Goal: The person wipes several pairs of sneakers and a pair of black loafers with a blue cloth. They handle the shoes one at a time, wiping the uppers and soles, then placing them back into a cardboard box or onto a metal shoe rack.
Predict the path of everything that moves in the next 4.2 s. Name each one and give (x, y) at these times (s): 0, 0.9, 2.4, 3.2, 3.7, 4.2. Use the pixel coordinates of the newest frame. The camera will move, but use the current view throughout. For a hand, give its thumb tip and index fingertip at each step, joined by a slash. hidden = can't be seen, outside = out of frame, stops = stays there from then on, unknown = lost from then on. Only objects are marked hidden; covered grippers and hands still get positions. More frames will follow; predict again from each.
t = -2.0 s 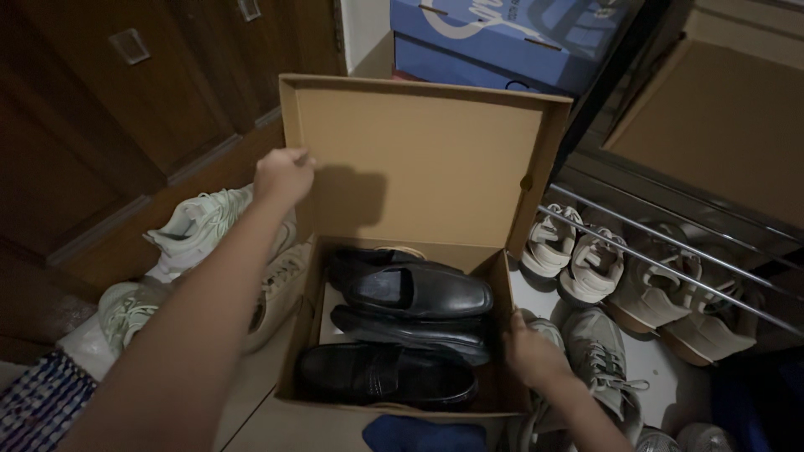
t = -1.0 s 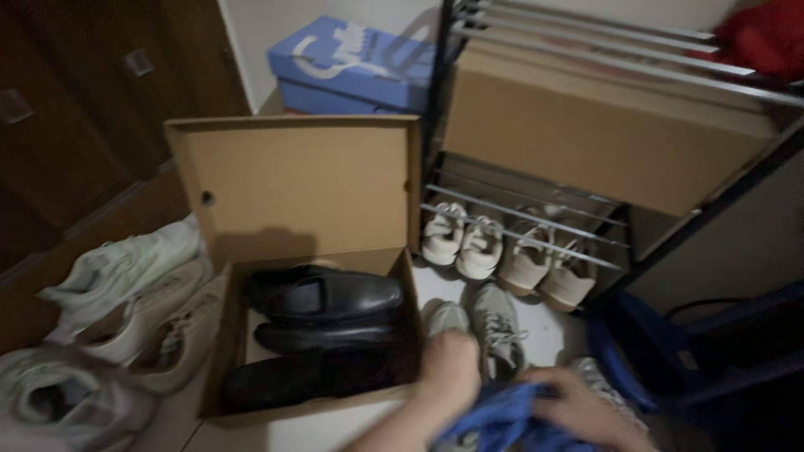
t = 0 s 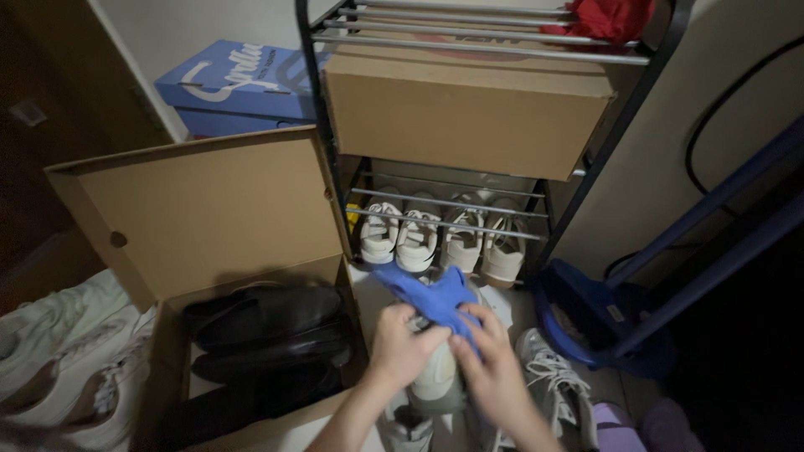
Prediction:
blue cloth: (433, 299) (390, 325) (281, 307) (398, 331) (379, 289) (403, 277)
grey-green running sneaker: (436, 358) (370, 385) (305, 343) (295, 339) (358, 362) (364, 351)
left hand: (449, 325)/(447, 313) (358, 354)/(353, 366) (286, 349)/(272, 366) (272, 324)/(260, 339) (353, 344)/(334, 361) (357, 360)/(338, 369)
right hand: (462, 340)/(456, 326) (388, 377)/(395, 376) (330, 344)/(299, 315) (439, 294)/(439, 263) (379, 319)/(385, 305) (406, 308)/(410, 296)

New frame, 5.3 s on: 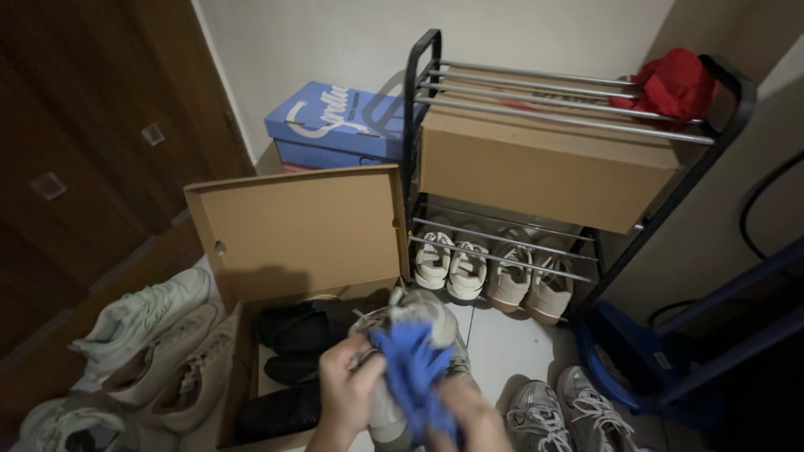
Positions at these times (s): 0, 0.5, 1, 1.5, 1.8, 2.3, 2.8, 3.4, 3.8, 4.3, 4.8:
blue cloth: (415, 370) (487, 396) (382, 322) (404, 295) (342, 356) (397, 375) (376, 388) (433, 329) (414, 340) (386, 363) (477, 324)
grey-green running sneaker: (402, 364) (339, 389) (380, 330) (368, 320) (415, 352) (386, 392) (395, 403) (394, 385) (389, 390) (396, 377) (398, 372)
left hand: (380, 357)/(373, 370) (278, 404)/(300, 388) (322, 309)/(353, 295) (336, 322)/(347, 307) (334, 374)/(343, 353) (366, 401)/(353, 392) outside/(315, 383) (398, 412)/(330, 360) (398, 409)/(330, 356) (398, 408)/(331, 355) outside/(413, 401)
right hand: (444, 414)/(440, 394) (487, 401)/(483, 378) (433, 342)/(409, 291) (450, 342)/(419, 299) (390, 394)/(360, 357) (446, 398)/(410, 360) (423, 408)/(398, 360) (463, 368)/(457, 335) (453, 369)/(436, 344) (425, 400)/(403, 373) (484, 326)/(479, 316)

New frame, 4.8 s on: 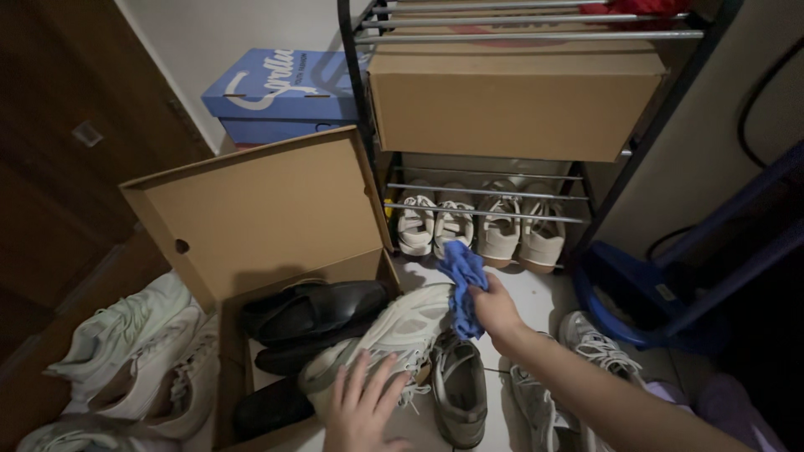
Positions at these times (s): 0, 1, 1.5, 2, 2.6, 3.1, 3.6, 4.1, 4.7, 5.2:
blue cloth: (464, 286) (486, 273) (381, 329) (403, 317) (409, 336) (432, 305) (419, 294) (413, 369) (399, 367) (397, 358)
grey-green running sneaker: (387, 345) (391, 328) (402, 371) (403, 382) (384, 384) (384, 378) (386, 384) (383, 377) stops
left hand: (413, 438)/(405, 372) (387, 392)/(354, 314) (397, 418)/(370, 353) (396, 418)/(372, 363) (380, 390)/(368, 359) (369, 387)/(365, 366) (375, 386)/(369, 364) (378, 381)/(366, 360) (377, 380)/(365, 359) (380, 371)/(365, 357)
right hand: (471, 287)/(465, 278) (491, 283)/(493, 265) (431, 373)/(398, 345) (436, 356)/(416, 342) (450, 371)/(426, 347) (432, 313)/(439, 307) (438, 307)/(431, 290) (426, 406)/(410, 382) (404, 399)/(395, 386) (410, 400)/(404, 379)

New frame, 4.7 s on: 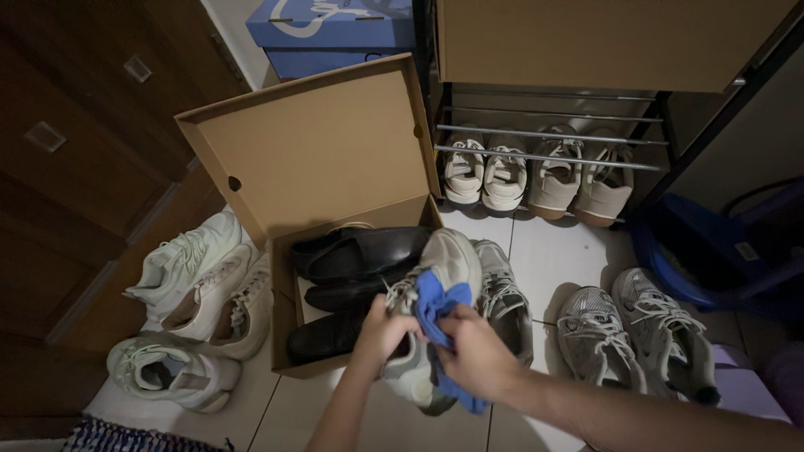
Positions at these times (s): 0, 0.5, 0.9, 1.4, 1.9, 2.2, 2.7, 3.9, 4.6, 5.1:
blue cloth: (443, 314) (441, 305) (434, 250) (410, 241) (410, 220) (434, 216) (467, 233) (560, 230) (470, 237) (470, 249)
grey-green running sneaker: (425, 320) (426, 318) (430, 311) (428, 303) (415, 286) (416, 291) (451, 295) (457, 316) (486, 323) (489, 322)
left hand: (422, 324)/(409, 303) (423, 316)/(406, 302) (406, 292)/(429, 288) (397, 283)/(427, 276) (392, 297)/(418, 281) (394, 293)/(417, 283) (486, 354)/(428, 285) (465, 354)/(428, 316) (489, 381)/(462, 307) (482, 377)/(458, 300)
right hand: (447, 345)/(438, 332) (454, 347)/(447, 326) (455, 269)/(438, 252) (432, 283)/(418, 250) (457, 260)/(433, 215) (470, 266)/(462, 226) (463, 286)/(445, 282) (570, 196)/(553, 206) (526, 232)/(504, 211) (529, 258)/(499, 248)

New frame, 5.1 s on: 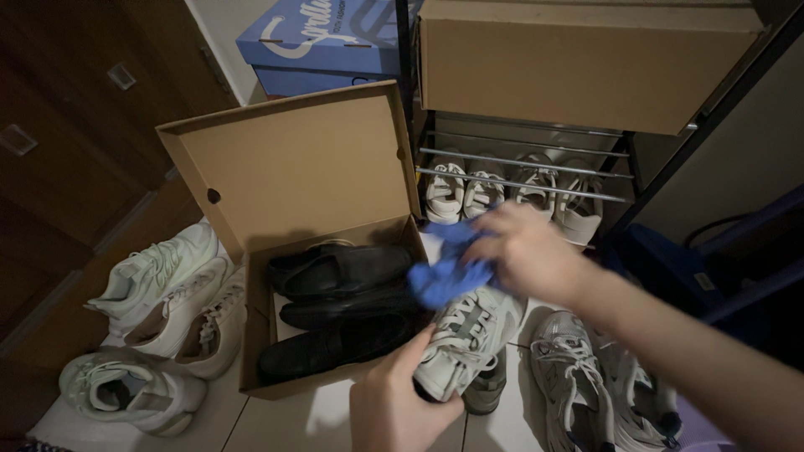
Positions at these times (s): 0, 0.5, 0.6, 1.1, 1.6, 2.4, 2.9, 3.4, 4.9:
blue cloth: (448, 265) (443, 253) (449, 246) (456, 224) (431, 305) (417, 264) (401, 254) (404, 246) (456, 288)
grey-green running sneaker: (465, 336) (455, 336) (458, 332) (442, 331) (414, 320) (400, 280) (372, 238) (368, 245) (396, 334)
left hand: (457, 391)/(435, 315) (450, 384)/(422, 310) (450, 384)/(422, 311) (440, 373)/(411, 317) (414, 345)/(397, 317) (390, 287)/(369, 286) (369, 247)/(369, 242) (360, 242)/(386, 232) (380, 317)/(415, 306)
right hand: (504, 274)/(476, 264) (488, 286)/(463, 261) (497, 264)/(469, 246) (490, 241)/(475, 210) (497, 344)/(456, 296) (469, 289)/(448, 258) (454, 294)/(430, 261) (438, 269)/(421, 245) (492, 311)/(489, 283)

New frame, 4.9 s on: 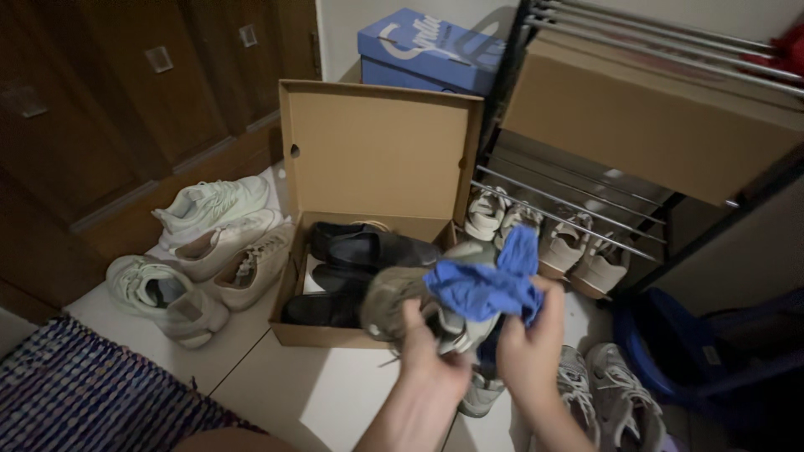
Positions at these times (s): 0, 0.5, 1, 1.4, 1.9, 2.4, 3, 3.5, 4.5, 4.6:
blue cloth: (490, 282) (494, 383) (584, 398) (611, 393) (556, 362) (504, 341) (423, 251) (423, 250) (416, 276) (426, 328)
grey-green running sneaker: (421, 311) (425, 331) (500, 326) (503, 338) hidden hidden (446, 303) stops
grey-green running sneaker: (482, 383) (476, 327) (559, 316) (570, 318) (503, 293) (448, 297) (416, 336) (417, 329) (407, 340) (419, 319)
left hand: (411, 293)/(442, 293) (416, 348)/(383, 323) (492, 355)/(465, 318) (508, 331)/(480, 305) (559, 359)/(501, 311) (464, 358)/(451, 321) (398, 348)/(401, 328) (392, 337)/(401, 331) (393, 346)/(398, 327) (393, 346)/(398, 323)
right hand: (517, 311)/(521, 285) (482, 362)/(504, 366) (575, 372)/(569, 376) (590, 385)/(594, 382) (503, 388)/(546, 356) (501, 377)/(493, 353) (441, 279)/(440, 268) (460, 262)/(441, 232) (437, 325)/(435, 312) (432, 373)/(429, 357)

